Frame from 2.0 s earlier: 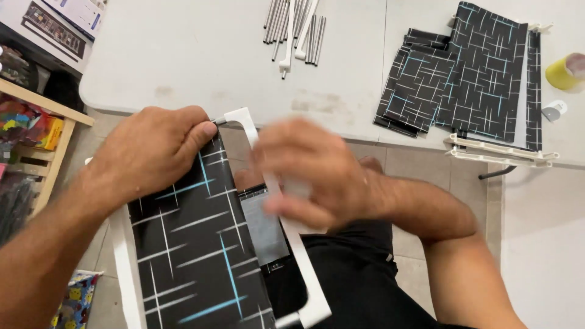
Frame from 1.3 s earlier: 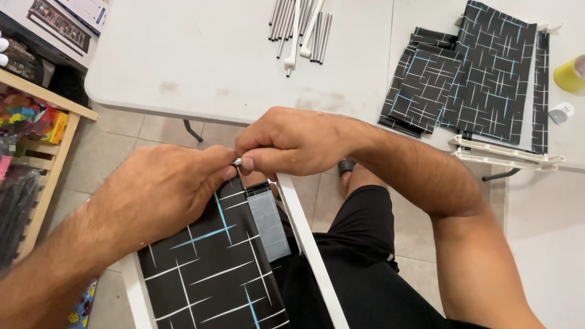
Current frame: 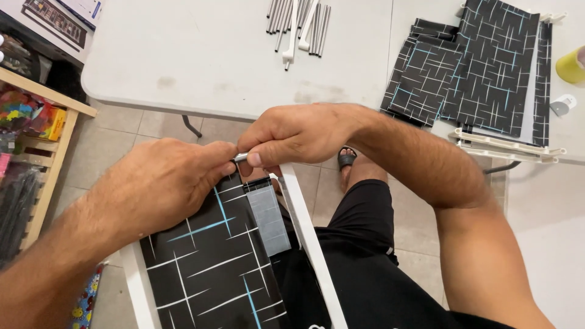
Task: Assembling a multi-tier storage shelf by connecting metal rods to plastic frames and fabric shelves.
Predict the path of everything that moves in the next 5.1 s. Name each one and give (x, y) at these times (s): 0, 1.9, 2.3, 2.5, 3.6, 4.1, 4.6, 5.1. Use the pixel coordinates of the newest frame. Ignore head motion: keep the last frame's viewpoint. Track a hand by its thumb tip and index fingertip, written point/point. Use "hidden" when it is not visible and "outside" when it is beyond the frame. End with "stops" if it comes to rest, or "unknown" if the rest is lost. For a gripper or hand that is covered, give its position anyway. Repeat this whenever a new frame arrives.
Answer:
shelf assembly with white frames and black patterned panels: (201, 251) (130, 244) (121, 252) (156, 268) (222, 279) (214, 266) (171, 258) (146, 276)
long black fabric shelf with white end frames: (300, 238) (188, 165) (203, 188) (224, 200) (317, 233) (311, 229) (270, 197) (268, 203)
short black patterned fabric sheet: (269, 219) (260, 243) (264, 291) (265, 295) (269, 277) (257, 282) (209, 241) (189, 232)
short metal rod: hidden hidden hidden hidden outside outside outside (198, 312)
short metal rod: hidden hidden (264, 292) (254, 280) hidden hidden (199, 144) (185, 107)
left hand: (228, 168)/(206, 175) outside/(10, 293) outside outside (285, 187)/(300, 172) (270, 202)/(283, 196) (220, 137)/(204, 145) (237, 178)/(195, 160)
right hand: (247, 163)/(250, 182) (261, 211)/(263, 205) (241, 193)/(232, 186) (250, 189)/(228, 163) (307, 192)/(297, 196) (311, 200)/(291, 210) (336, 324)/(303, 266) (277, 275)/(271, 262)

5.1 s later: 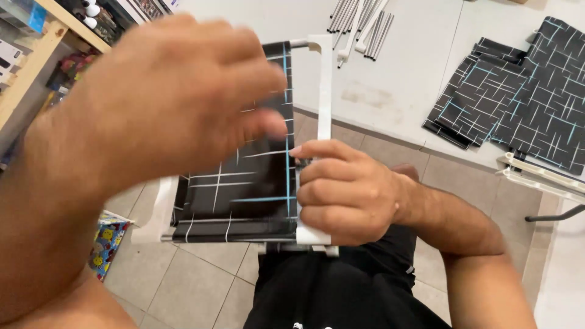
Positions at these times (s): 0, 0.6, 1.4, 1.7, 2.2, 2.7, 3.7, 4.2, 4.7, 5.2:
shelf assembly with white frames and black patterned panels: (197, 192) (248, 142) (257, 142) (255, 143) (249, 136) (266, 127) (324, 182) (341, 249) (382, 150) (370, 151)
long black fabric shelf with white end frames: (315, 155) (349, 125) (359, 133) (362, 145) (391, 164) (393, 184) (418, 241) (522, 259) outside outside
short black patterned fabric sheet: (239, 164) (280, 126) (294, 127) (296, 129) (269, 108) (291, 101) (377, 163) (400, 134) (426, 130) (413, 131)
short metal rod: (233, 238) hidden hidden hidden (270, 180) (286, 178) (355, 251) (368, 215) (406, 199) (391, 205)
short metal rod: (265, 47) (293, 57) (306, 64) (313, 65) (289, 54) (315, 52) (428, 118) (454, 97) (476, 78) (470, 74)
left hand: (290, 129)/(257, 104) (300, 189)/(285, 212) (315, 201)/(303, 218) (310, 202)/(298, 219) (265, 164)/(263, 184) (304, 170)/(280, 178) (375, 249)/(355, 247) (397, 215)/(366, 214) (424, 204)/(405, 199) (407, 201)/(388, 205)
right hand: (312, 221)/(305, 215) (314, 211)/(343, 203) (341, 224)/(353, 214) (360, 222)/(345, 214) (442, 199)/(434, 199) (462, 135)/(465, 127) (447, 244)/(432, 239) outside outside (540, 138)/(526, 138)

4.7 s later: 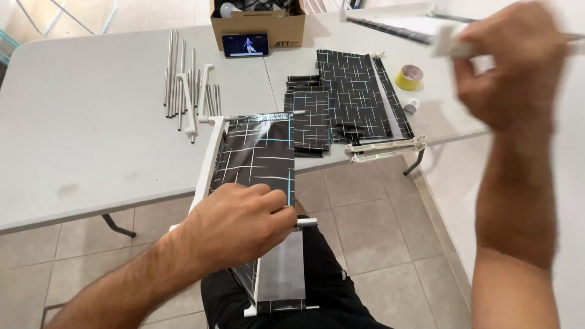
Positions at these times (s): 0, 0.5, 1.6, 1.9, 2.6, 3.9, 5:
shelf assembly with white frames and black patterned panels: (233, 196) (224, 203) (202, 226) (202, 226) (211, 227) (200, 228) (205, 234)
long black fabric shelf with white end frames: (416, 23) (361, 85) (335, 91) stops
short black patterned fabric sheet: (256, 164) (248, 167) (237, 182) (248, 184) (265, 180) (381, 123) (299, 114)
short metal rod: (274, 224) (266, 236) (239, 239) (240, 242) (245, 246) (222, 223) (246, 223)
short metal rod: (263, 115) (260, 113) (230, 126) (233, 127) (235, 125) (208, 125) (203, 122)
left hand: (289, 219)/(274, 224) (276, 224)/(263, 237) (151, 235)/(202, 203) (154, 236)/(202, 205) (155, 241)/(204, 210) (130, 223)/(179, 202) (157, 228)/(198, 202)
right hand: (461, 40)/(470, 45) (359, 122)/(353, 126) (283, 191)/(278, 199) (292, 189)/(286, 197) (276, 148)/(271, 153) (411, 99)/(409, 95) (278, 240)/(264, 208)

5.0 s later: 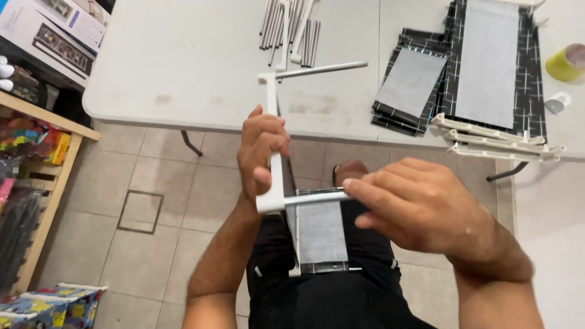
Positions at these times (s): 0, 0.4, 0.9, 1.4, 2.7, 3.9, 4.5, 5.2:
shelf assembly with white frames and black patterned panels: (288, 192) (284, 213) (282, 217) (281, 209) (251, 193) (256, 196) (255, 196) (252, 190)
short metal rod: (334, 196) (350, 206) (358, 191) (355, 191) (310, 200) (319, 204) (320, 204) (324, 203)
short metal rod: (322, 69) (285, 82) (288, 81) (278, 81) (225, 74) (230, 77) (229, 78) (234, 77)
left hand: (251, 173)/(285, 155) (263, 234)/(295, 205) (334, 228)/(313, 195) (339, 232)/(313, 202) (277, 235)/(254, 214) (281, 242)/(257, 224) (282, 242)/(256, 225) (288, 235)/(260, 221)
right hand: (365, 226)/(354, 185) (365, 209)/(377, 200) (351, 204)/(370, 192) (346, 211)/(366, 194) (307, 212)/(320, 193) (323, 209)/(335, 191) (327, 206)/(328, 192) (332, 200)/(326, 184)

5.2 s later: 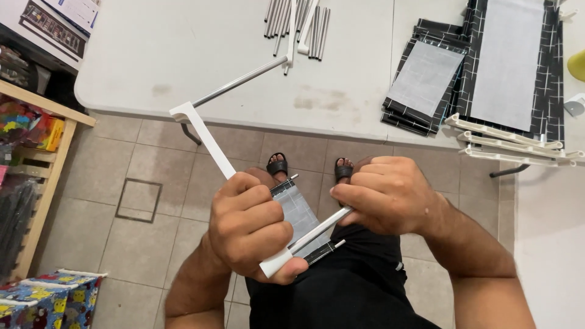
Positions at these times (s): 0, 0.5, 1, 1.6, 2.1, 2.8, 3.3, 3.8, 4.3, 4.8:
shelf assembly with white frames and black patterned panels: (261, 210) (246, 203) (238, 195) (249, 207) (281, 218) (298, 202) (308, 219) (290, 236) (239, 254) (226, 264)
short metal rod: (336, 218) (400, 158) (340, 58) (325, 45) stops
short metal rod: (239, 82) (221, 81) (225, 78) (240, 87) (283, 96) (334, 95) (357, 96) (343, 90) (300, 99) (288, 141)
left hand: (302, 265)/(269, 241) (273, 277)/(252, 250) (279, 282)/(260, 256) (299, 296)/(271, 265) (197, 223)/(223, 160) (294, 89)/(297, 91) (309, 84)/(321, 91) (291, 77)/(305, 84) (239, 89)/(258, 95) (252, 138)/(268, 139)
right hand: (346, 218)/(339, 196) (383, 150)/(385, 145) (333, 66)/(343, 67) (321, 53)/(316, 24) (281, 98)/(292, 94) (320, 98)/(345, 104) (353, 97)/(381, 106) (336, 83)/(391, 105) (297, 114)/(335, 117) (274, 151)/(291, 149)

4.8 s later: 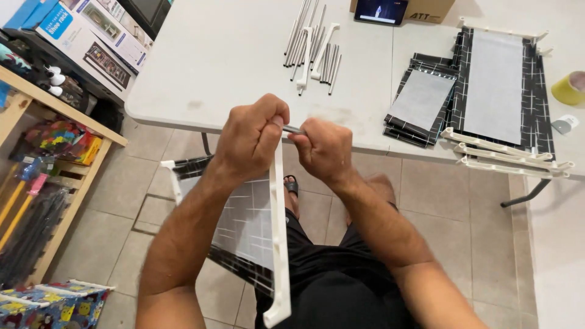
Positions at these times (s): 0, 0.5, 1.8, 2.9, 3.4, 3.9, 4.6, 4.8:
shelf assembly with white frames and black patterned panels: (245, 224) (228, 225) (167, 177) (161, 175) (149, 203) (167, 195) (311, 229) (304, 219)
short metal rod: (302, 133) (322, 152) (339, 81) stops
left hand: (275, 119)/(286, 122) (241, 132)/(249, 135) (204, 166)/(209, 169) (192, 165)/(201, 169) (44, 169)/(68, 154) unknown
right hand: (290, 138)/(304, 143) (314, 153)/(322, 160) (344, 94)/(355, 82) (343, 95)/(359, 86) (275, 211)/(266, 188) (312, 228)/(303, 224) (321, 205)/(332, 188) (339, 180)/(352, 152)

